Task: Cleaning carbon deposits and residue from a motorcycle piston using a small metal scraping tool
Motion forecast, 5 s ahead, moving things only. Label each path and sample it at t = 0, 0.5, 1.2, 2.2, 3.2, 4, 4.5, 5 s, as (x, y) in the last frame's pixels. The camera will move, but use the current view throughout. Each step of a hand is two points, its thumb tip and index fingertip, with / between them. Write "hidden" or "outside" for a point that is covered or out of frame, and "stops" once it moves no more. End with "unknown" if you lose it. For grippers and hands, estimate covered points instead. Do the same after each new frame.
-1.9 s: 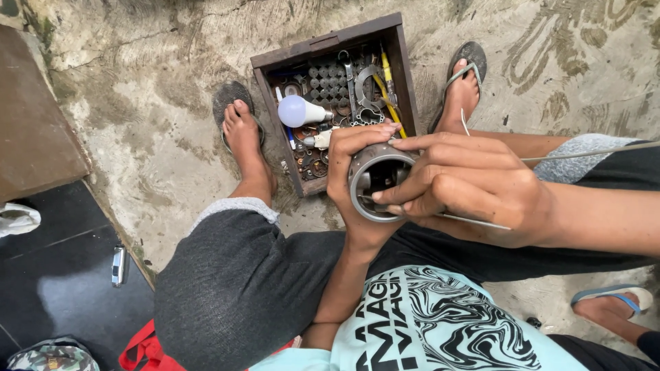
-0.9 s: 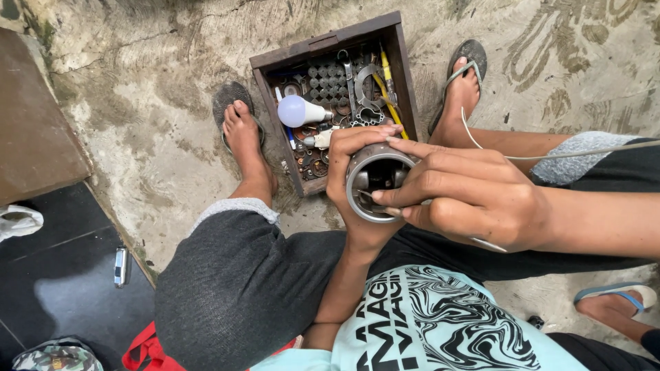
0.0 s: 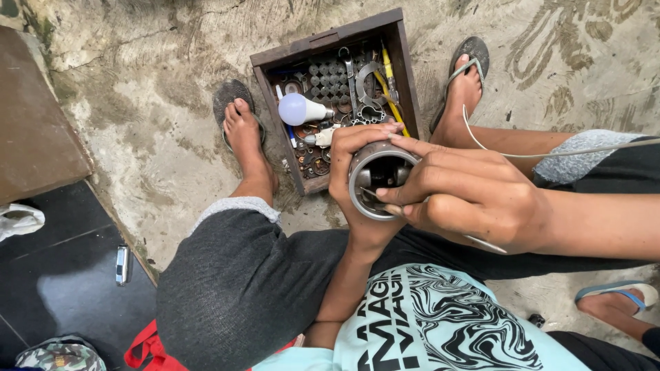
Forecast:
metal motorcycle piston: (383, 182) (382, 182) (385, 182) (389, 180) (396, 174) (392, 172) stops
thin metal wire scraper: (434, 221) (435, 224) (433, 221) (434, 221) (445, 201) (439, 200) stops
left hand: (430, 196)/(385, 135) (429, 199)/(385, 136) (430, 190)/(389, 134) (432, 193)/(402, 133) (435, 192)/(402, 123) (432, 186)/(398, 109) stops
right hand: (401, 214)/(441, 212) (401, 216)/(434, 214) (400, 215)/(424, 206) (407, 215)/(423, 202) (411, 204)/(433, 195) (410, 199)/(427, 189) (408, 200)/(424, 189) (411, 198)/(420, 188)

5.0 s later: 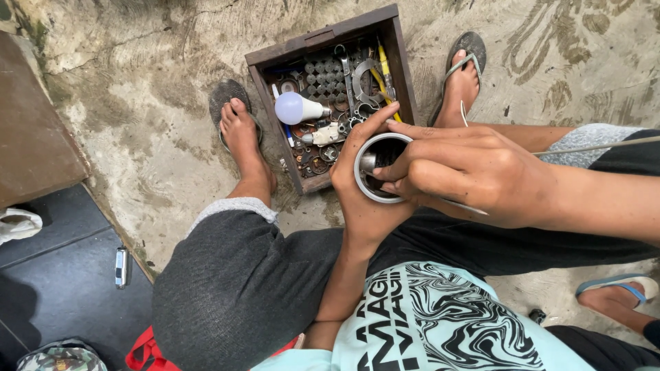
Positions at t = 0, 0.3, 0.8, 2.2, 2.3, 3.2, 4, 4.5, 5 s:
metal motorcycle piston: (387, 169) (386, 168) (387, 168) (386, 172) (386, 172) (388, 181) (390, 190) (390, 190) (397, 197)
thin metal wire scraper: (433, 196) (433, 195) (432, 194) (437, 200) (437, 200) (436, 209) (442, 230) (436, 233) (456, 244)
left hand: (424, 184)/(392, 110) (425, 185)/(391, 112) (423, 184)/(392, 109) (428, 182)/(382, 111) (428, 184)/(386, 114) (425, 190)/(396, 135) (429, 203)/(404, 136) (426, 198)/(350, 99) (439, 204)/(405, 142)
right hand: (407, 195)/(415, 185) (408, 193)/(415, 184) (407, 191)/(416, 182) (403, 192)/(422, 186) (402, 194)/(421, 185) (400, 209)/(418, 200) (403, 216)/(443, 213) (395, 217)/(428, 212) (415, 235)/(445, 231)

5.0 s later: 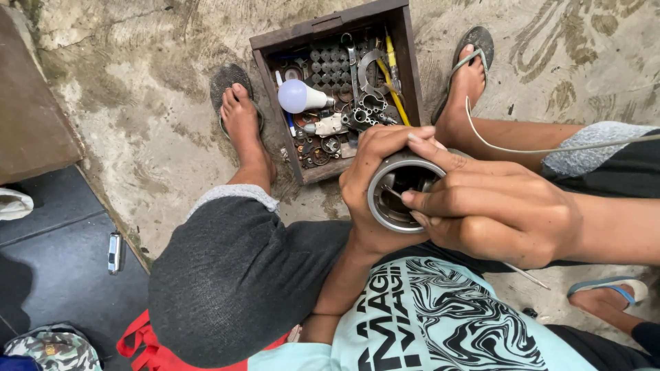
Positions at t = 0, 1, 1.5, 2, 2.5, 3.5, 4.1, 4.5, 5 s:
metal motorcycle piston: (406, 193) (404, 187) (403, 182) (403, 181) (404, 183) (410, 178) (413, 168) (413, 168) (414, 161)
thin metal wire scraper: (466, 241) (469, 226) (463, 214) (460, 207) (460, 213) (462, 206) (462, 199) (458, 199) (455, 194)
left hand: (449, 201)/(417, 136) (451, 198)/(400, 117) (441, 186)/(417, 133) (446, 180)/(344, 93) (440, 184)/(394, 117) (459, 190)/(394, 109) (448, 183)/(388, 140) (449, 182)/(392, 137) (443, 171)/(393, 131)
right hand: (424, 232)/(455, 228) (423, 202)/(457, 213) (422, 184)/(447, 195) (421, 178)/(440, 187) (417, 179)/(450, 196) (421, 181)/(435, 178) (438, 182)/(446, 181) (442, 182)/(442, 179) (442, 182)/(436, 168)

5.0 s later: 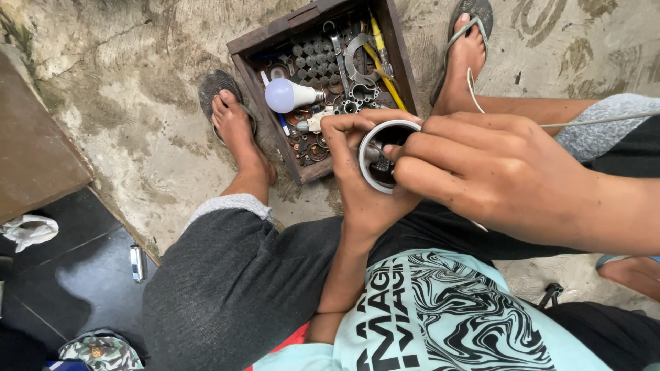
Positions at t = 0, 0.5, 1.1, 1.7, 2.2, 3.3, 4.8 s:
left hand: (426, 166)/(367, 129) (436, 178)/(370, 135) (436, 178)/(369, 136) (434, 182)/(368, 136) (434, 179)/(367, 139) (422, 178)/(367, 137) (417, 170)/(367, 140)
right hand: (423, 179)/(413, 166) (427, 185)/(417, 168) (421, 180)/(424, 166) (420, 183)/(417, 165) (414, 179)/(424, 168) (404, 176)/(425, 171) (407, 183)/(426, 182)

